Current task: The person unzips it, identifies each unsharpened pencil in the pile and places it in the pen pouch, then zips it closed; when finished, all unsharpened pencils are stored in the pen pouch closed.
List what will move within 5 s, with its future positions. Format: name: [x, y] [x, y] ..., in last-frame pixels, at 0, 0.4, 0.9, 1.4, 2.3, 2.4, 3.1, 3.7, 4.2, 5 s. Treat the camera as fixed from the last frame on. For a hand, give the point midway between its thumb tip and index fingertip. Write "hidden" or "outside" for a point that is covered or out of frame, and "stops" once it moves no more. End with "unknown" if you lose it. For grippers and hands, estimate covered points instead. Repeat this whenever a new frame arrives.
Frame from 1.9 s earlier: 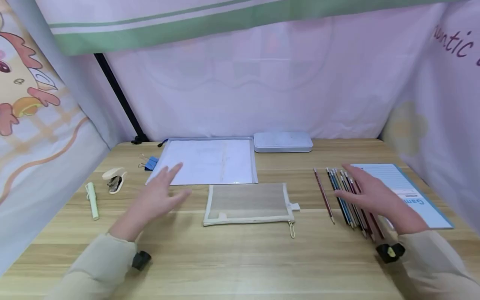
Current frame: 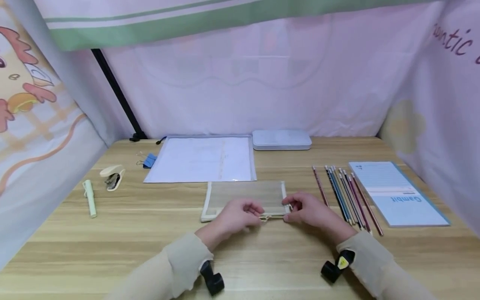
mesh zipper pen pouch: [245, 199] [247, 199] [245, 201] [247, 201] [242, 210] [242, 210] [245, 204] [246, 203] [251, 200] [249, 198]
red unsharpened pencil: [367, 203] [367, 203] [367, 203] [367, 203] hidden hidden hidden [286, 183] [267, 191] hidden
left hand: [259, 218] [208, 216] [193, 220] [246, 208] [242, 212] [240, 212] [240, 198] [247, 194] [254, 189] [250, 187]
right hand: [279, 210] [280, 210] [279, 210] [279, 210] [324, 188] [340, 188] unknown

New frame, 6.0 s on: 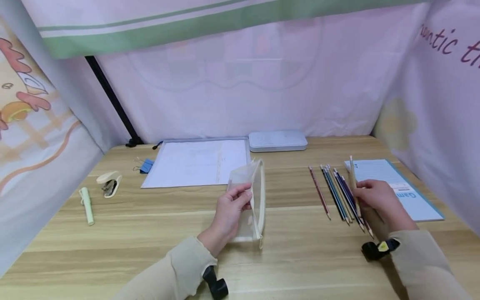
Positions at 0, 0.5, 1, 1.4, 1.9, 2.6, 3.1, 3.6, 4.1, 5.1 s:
yellow unsharpened pencil: [355, 187] [281, 186] [262, 196] hidden hidden hidden hidden hidden hidden hidden
yellow unsharpened pencil: hidden [341, 194] [341, 194] [341, 194] [341, 194] [338, 194] [342, 192] [289, 186] [262, 190] hidden
right hand: [345, 187] [277, 190] [258, 205] [295, 194] [336, 194] [335, 198] [337, 193] [287, 187] [258, 202] [334, 193]

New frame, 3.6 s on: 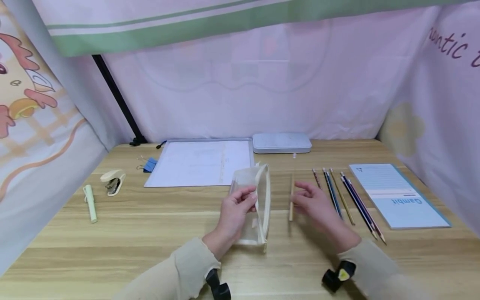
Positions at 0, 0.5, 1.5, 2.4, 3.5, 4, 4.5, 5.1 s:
yellow unsharpened pencil: [293, 188] [265, 192] hidden hidden hidden hidden hidden hidden
yellow unsharpened pencil: [342, 197] [342, 197] [341, 196] [332, 188] [265, 199] hidden hidden hidden
green sharpened pencil: [335, 198] [335, 198] [335, 198] [335, 198] [335, 198] [335, 198] [336, 201] [345, 202]
right hand: [291, 189] [261, 204] [338, 197] [328, 191] [262, 208] [282, 196] [323, 189] [331, 193]

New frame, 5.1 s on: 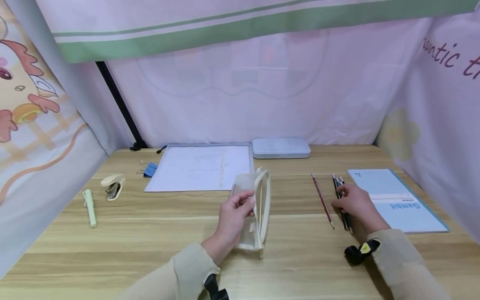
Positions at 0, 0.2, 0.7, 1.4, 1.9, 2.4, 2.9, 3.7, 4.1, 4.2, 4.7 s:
mesh zipper pen pouch: [252, 210] [252, 210] [252, 210] [253, 210] [258, 210] [260, 200] [263, 199] [263, 189] [265, 189] [265, 188] [277, 191]
dark blue unsharpened pencil: [340, 203] [340, 202] [338, 195] [276, 201] [267, 200] hidden hidden hidden hidden hidden hidden
left hand: [251, 196] [251, 196] [251, 196] [257, 197] [259, 195] [255, 182] [257, 179] [260, 211] [263, 216] stops
right hand: [330, 197] [332, 196] [332, 190] [271, 198] [261, 207] [276, 204] [268, 224] [268, 217] [267, 210] [267, 209] [272, 208]

